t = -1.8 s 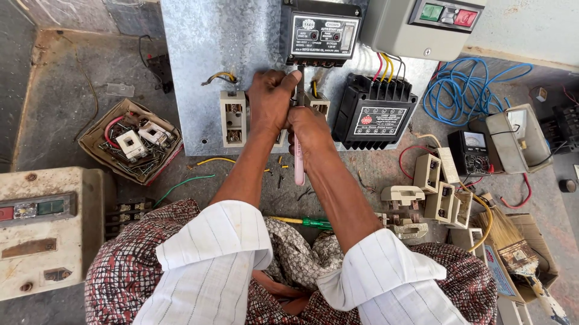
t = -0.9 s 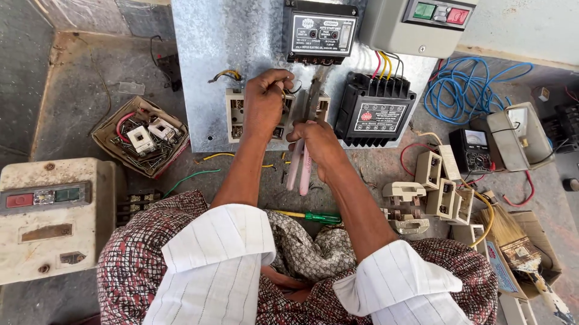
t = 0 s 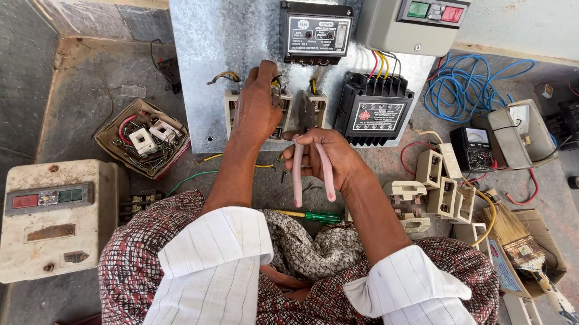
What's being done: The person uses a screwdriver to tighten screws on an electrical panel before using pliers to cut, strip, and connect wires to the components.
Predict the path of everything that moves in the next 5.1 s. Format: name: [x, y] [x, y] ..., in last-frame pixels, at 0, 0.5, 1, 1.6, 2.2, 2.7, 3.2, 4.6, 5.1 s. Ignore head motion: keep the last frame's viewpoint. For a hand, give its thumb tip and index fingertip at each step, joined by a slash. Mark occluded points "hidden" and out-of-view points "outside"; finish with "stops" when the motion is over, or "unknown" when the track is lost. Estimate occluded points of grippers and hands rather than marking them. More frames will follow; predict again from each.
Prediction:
pink-handled pliers: [308, 138] [308, 135] [302, 140] [306, 141] [309, 137] [300, 139] [305, 139] [337, 127] [327, 129]
short yellow wire: [275, 85] [280, 88] [281, 89] [279, 95] [276, 89] [275, 90] [276, 91] [287, 92] [285, 93]
thin black wire: [279, 78] [288, 85] [287, 86] [291, 90] [284, 87] [285, 88] [285, 87] [292, 81] [292, 81]
left hand: [270, 104]/[274, 73] [278, 95]/[281, 78] [271, 97]/[278, 85] [275, 101]/[283, 91] [268, 95]/[276, 85] [268, 91]/[274, 86] [268, 93]/[273, 87] [271, 95]/[282, 87] [274, 97]/[283, 89]
right hand: [298, 135]/[284, 137] [298, 134]/[293, 136] [297, 155]/[292, 148] [307, 156]/[289, 140] [301, 168]/[293, 143] [309, 172]/[289, 145] [306, 160]/[292, 147] [344, 150]/[340, 145] [331, 148]/[326, 150]

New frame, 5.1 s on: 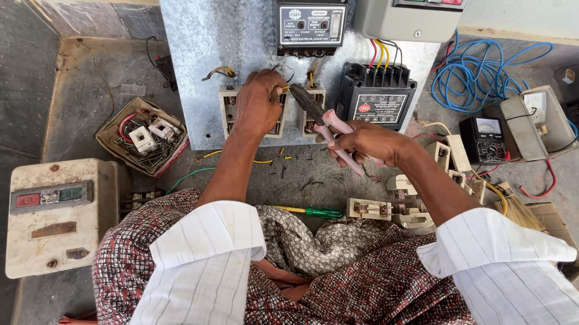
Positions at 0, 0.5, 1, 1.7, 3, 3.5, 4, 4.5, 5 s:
pink-handled pliers: [327, 124] [335, 119] [326, 122] [317, 113] [311, 109] [310, 112] [310, 116] [308, 124] [306, 123]
left hand: [273, 92]/[282, 84] [283, 96]/[286, 94] [282, 94]/[287, 92] [285, 92]/[290, 89] [274, 95]/[291, 83] [278, 91]/[287, 87] [284, 89]/[287, 89] [283, 84]/[285, 85] [277, 96]/[283, 76]
right hand: [331, 144]/[327, 145] [341, 136]/[345, 129] [328, 147]/[333, 135] [316, 141]/[326, 120] [305, 140]/[316, 133] [296, 132]/[301, 132] [293, 144]/[302, 147] [298, 148]/[307, 141] [298, 149]/[309, 137]

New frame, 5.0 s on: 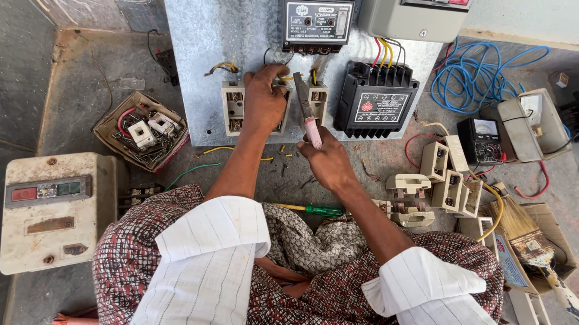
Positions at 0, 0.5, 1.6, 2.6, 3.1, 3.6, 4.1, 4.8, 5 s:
pink-handled pliers: [308, 119] [323, 115] [327, 115] [316, 125] [316, 123] [316, 126] [311, 123] stops
short yellow wire: [286, 79] [299, 76] [293, 76] [295, 83] stops
left hand: [279, 91]/[286, 72] [289, 86]/[294, 76] [290, 80]/[297, 75] [287, 88]/[295, 81] [287, 95]/[294, 84] [283, 90]/[294, 83] [282, 92]/[289, 89] [286, 94]/[290, 88] [285, 96]/[290, 87]
right hand: [300, 145]/[311, 134] [315, 141]/[329, 133] [325, 133]/[338, 119] [301, 147]/[309, 154] [312, 157]/[318, 151] [297, 153]/[307, 150] [303, 147]/[308, 143] [301, 148]/[308, 146] [302, 149]/[313, 142]

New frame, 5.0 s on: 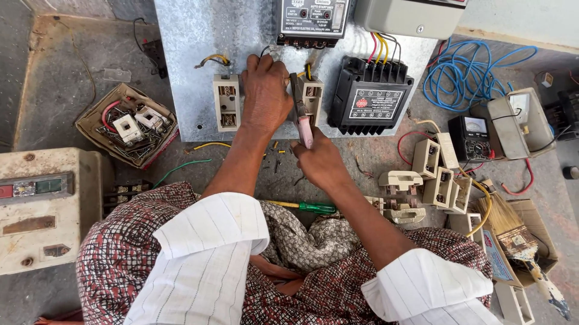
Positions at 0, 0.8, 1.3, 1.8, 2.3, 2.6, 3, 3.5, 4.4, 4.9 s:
pink-handled pliers: [302, 117] [304, 119] [339, 105] [339, 95] [341, 94] [342, 98] [341, 90] [340, 87] [339, 89] [340, 84]
left hand: [279, 90]/[283, 81] [282, 83]/[283, 79] [284, 77]/[290, 73] [281, 78]/[289, 79] [282, 77]/[289, 77] [284, 75]/[291, 77] [282, 75]/[286, 80] [282, 75]/[287, 76] [275, 74]/[284, 72] [280, 74]/[283, 69]
right hand: [296, 145]/[306, 137] [297, 142]/[305, 144] [337, 129]/[352, 106] [358, 119]/[361, 77] [362, 103]/[366, 86] [356, 115]/[364, 94] [364, 97]/[358, 68] [362, 95]/[371, 77] [351, 103]/[357, 72] [360, 92]/[367, 59]

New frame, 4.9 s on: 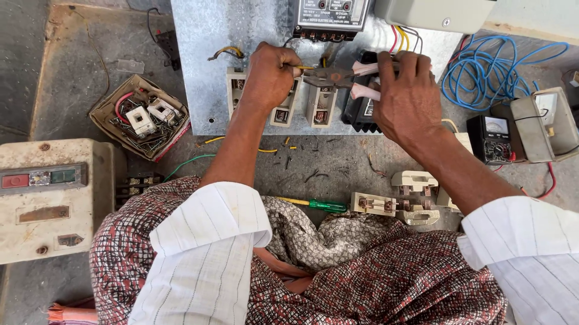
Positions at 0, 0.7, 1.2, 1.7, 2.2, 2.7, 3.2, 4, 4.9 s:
pink-handled pliers: [356, 79] [355, 74] [355, 83] [352, 92] [363, 81] [356, 88] [352, 102] [347, 111] [340, 110]
left hand: [295, 69]/[299, 64] [297, 68]/[300, 65] [296, 71]/[301, 66] [294, 70]/[303, 69] [301, 67]/[306, 70] [302, 70]/[305, 74] [302, 75]/[307, 75] [301, 74]/[304, 72] [292, 72]/[303, 68]
right hand: [378, 88]/[386, 54] [367, 79]/[394, 63] [374, 96]/[386, 76] [364, 111]/[377, 93] [383, 99]/[392, 60] [371, 100]/[390, 91] [352, 120]/[360, 125] [346, 126]/[345, 136] [336, 130]/[346, 132]

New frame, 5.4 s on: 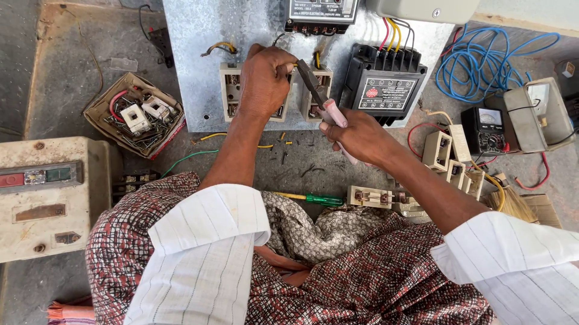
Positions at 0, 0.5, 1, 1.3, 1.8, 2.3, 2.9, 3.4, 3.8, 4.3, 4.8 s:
pink-handled pliers: [327, 107] [326, 108] [320, 107] [321, 107] [315, 109] [316, 107] [337, 104] [348, 69] [353, 55] [342, 58] [340, 67]
left hand: [284, 67]/[294, 59] [281, 64]/[289, 66] [283, 67]/[286, 68] [281, 67]/[291, 64] [278, 69]/[286, 67] [280, 65]/[285, 64] [286, 61]/[291, 59] [286, 66]/[292, 61] [286, 64]/[290, 62] [281, 66]/[289, 57] [280, 66]/[292, 61]
right hand: [322, 127]/[332, 134] [317, 132]/[328, 123] [311, 128]/[326, 126] [308, 131]/[319, 127] [306, 131]/[323, 129] [309, 133]/[322, 130] [339, 120]/[346, 107] [372, 84]/[366, 45] [378, 64]/[387, 26] [378, 58]/[376, 30] [352, 71]/[379, 53]

